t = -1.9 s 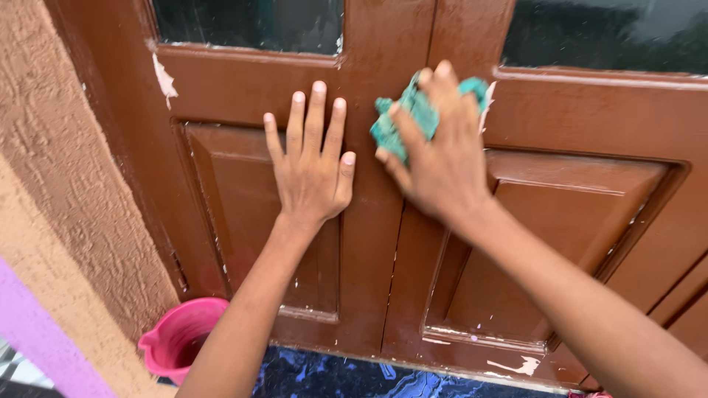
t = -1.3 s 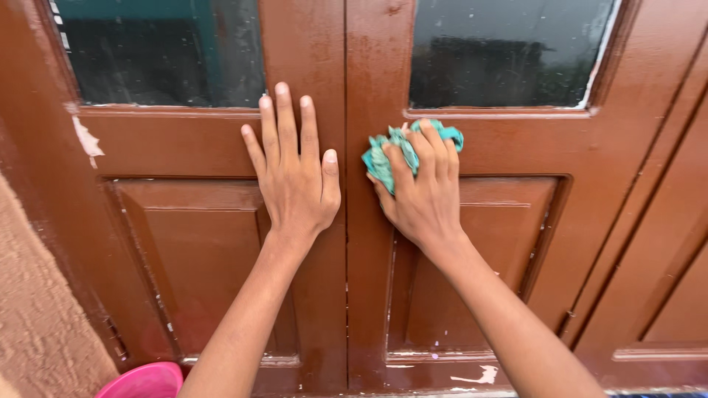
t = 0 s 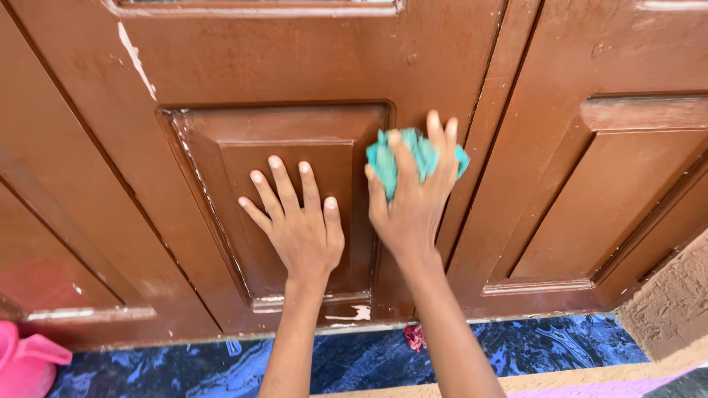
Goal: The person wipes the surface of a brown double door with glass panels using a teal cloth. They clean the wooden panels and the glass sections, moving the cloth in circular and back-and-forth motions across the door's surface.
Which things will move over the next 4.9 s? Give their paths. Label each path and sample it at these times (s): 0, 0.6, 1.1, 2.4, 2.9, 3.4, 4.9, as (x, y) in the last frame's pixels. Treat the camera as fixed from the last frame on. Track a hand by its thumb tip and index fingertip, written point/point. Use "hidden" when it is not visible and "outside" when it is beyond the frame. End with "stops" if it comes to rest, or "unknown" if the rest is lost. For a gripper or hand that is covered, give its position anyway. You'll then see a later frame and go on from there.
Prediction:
teal cloth: (409, 160) (414, 199) (481, 194) (666, 146) (684, 129) (688, 128) outside
left hand: (329, 198)/(303, 161) (351, 237)/(329, 213) (382, 220)/(365, 187) (558, 152)/(535, 111) (552, 148)/(536, 106) (550, 144)/(537, 102) (688, 166)/(683, 126)
right hand: (374, 176)/(394, 147) (384, 216)/(405, 187) (457, 193)/(504, 183) (619, 150)/(684, 110) (643, 129)/outside (665, 124)/outside (701, 182)/outside

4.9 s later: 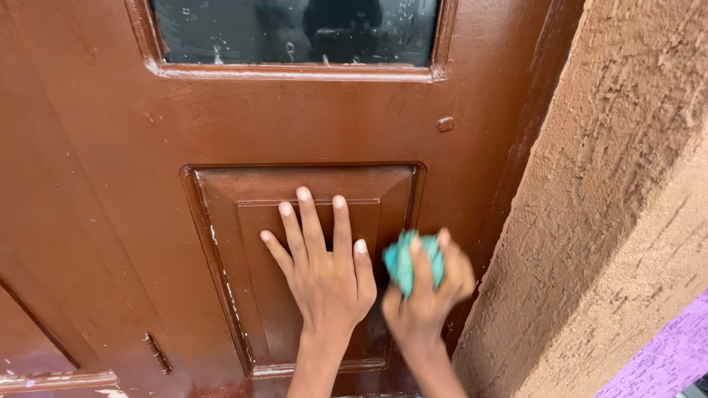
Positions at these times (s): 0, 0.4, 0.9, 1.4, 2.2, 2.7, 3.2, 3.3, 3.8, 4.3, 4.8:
teal cloth: (413, 261) (448, 214) (437, 304) (312, 378) (293, 379) (429, 327) (447, 201) (445, 192) (439, 76) (348, 8) outside
left hand: (357, 245)/(336, 201) (360, 260)/(351, 223) (347, 298)/(340, 263) (256, 360)/(250, 328) (223, 366)/(221, 332) (291, 337)/(290, 298) (311, 239)/(303, 191) (308, 228)/(300, 181) (220, 129)/(202, 55) (159, 58)/outside outside
right hand: (402, 261)/(417, 240) (425, 229)/(456, 209) (415, 308)/(445, 298) (295, 384)/(325, 363) (297, 392)/(300, 365) (418, 325)/(449, 318) (434, 218)/(465, 197) (429, 207)/(459, 192) (403, 95)/(458, 40) (307, 33)/outside outside

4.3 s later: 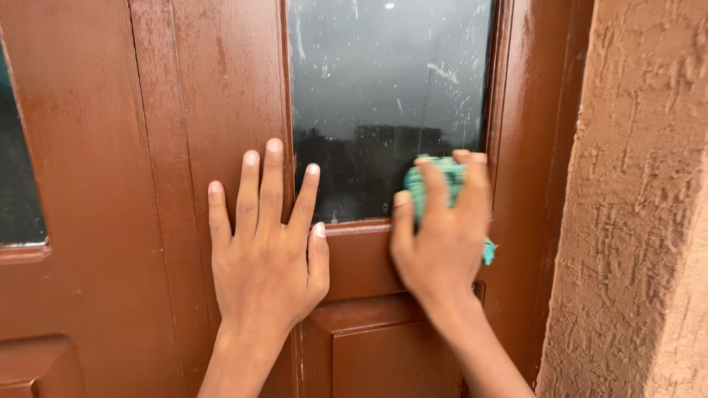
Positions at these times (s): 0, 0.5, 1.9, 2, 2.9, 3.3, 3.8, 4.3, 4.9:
teal cloth: (440, 190) (380, 116) outside outside outside outside (158, 75) (138, 123) (14, 127)
left hand: (313, 230)/(309, 171) (321, 161)/(309, 86) outside outside outside (66, 3)/outside (50, 70)/outside (6, 169)/outside outside
right hand: (407, 203)/(426, 172) (364, 138)/(386, 84) outside outside outside outside (129, 132)/(67, 76) (83, 216)/(37, 170) (10, 187)/outside

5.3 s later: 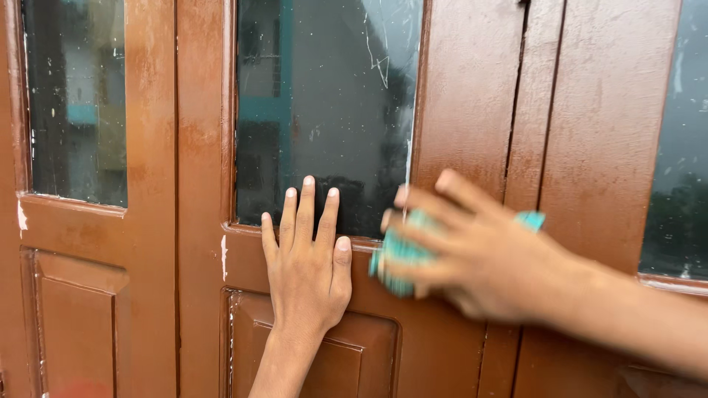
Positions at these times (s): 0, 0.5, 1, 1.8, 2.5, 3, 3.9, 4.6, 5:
teal cloth: (420, 250) (459, 253) (518, 328) outside outside outside outside outside outside
left hand: (339, 237)/(331, 193) (334, 248)/(316, 204) (405, 308)/(381, 258) outside/(419, 378) outside outside outside outside outside
right hand: (440, 280)/(377, 251) (484, 288)/(438, 250) (526, 358)/(495, 331) outside outside outside outside outside outside

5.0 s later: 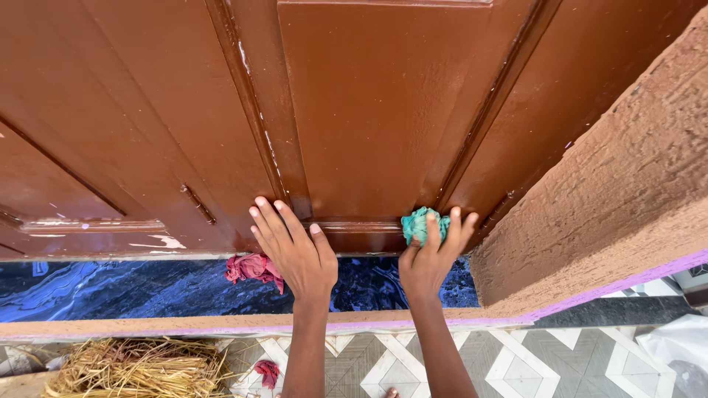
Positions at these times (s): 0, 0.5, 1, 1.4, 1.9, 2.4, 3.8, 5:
teal cloth: (426, 227) (452, 218) (544, 128) outside hidden hidden hidden hidden
left hand: (312, 226)/(277, 201) (318, 212)/(279, 186) (378, 98)/(361, 27) outside unknown
right hand: (416, 235)/(425, 216) (445, 222)/(464, 211) (535, 124)/(577, 91) outside unknown

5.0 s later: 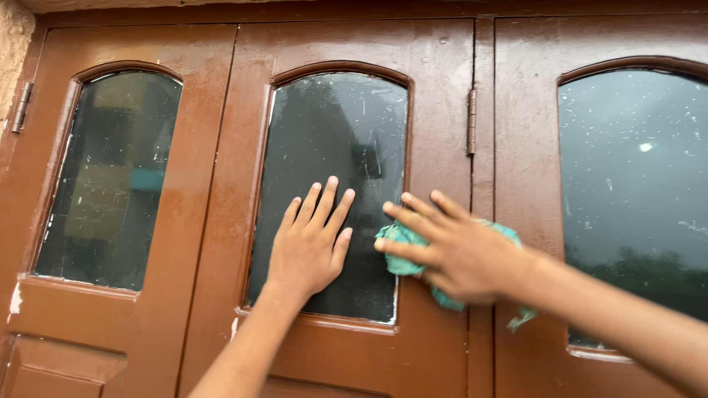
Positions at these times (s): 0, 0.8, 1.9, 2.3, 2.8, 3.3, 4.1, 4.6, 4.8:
teal cloth: (426, 254) (350, 224) (328, 256) (304, 245) (255, 253) (248, 249) (192, 315) (317, 392) (250, 394)
left hand: (348, 231)/(349, 190) (245, 203)/(244, 171) (237, 209)/(243, 180) (235, 208)/(229, 166) (231, 200)/(222, 167) (200, 217)/(196, 175) (149, 247)/(149, 212) (168, 332)/(153, 295) (188, 392)/(177, 352)
right hand: (415, 270)/(374, 242) (346, 178)/(346, 148) (370, 329)/(308, 249) (331, 256)/(288, 227) (269, 280)/(246, 232) (270, 258)/(232, 225) (176, 350)/(170, 330) (303, 390)/(325, 376) outside/(248, 382)

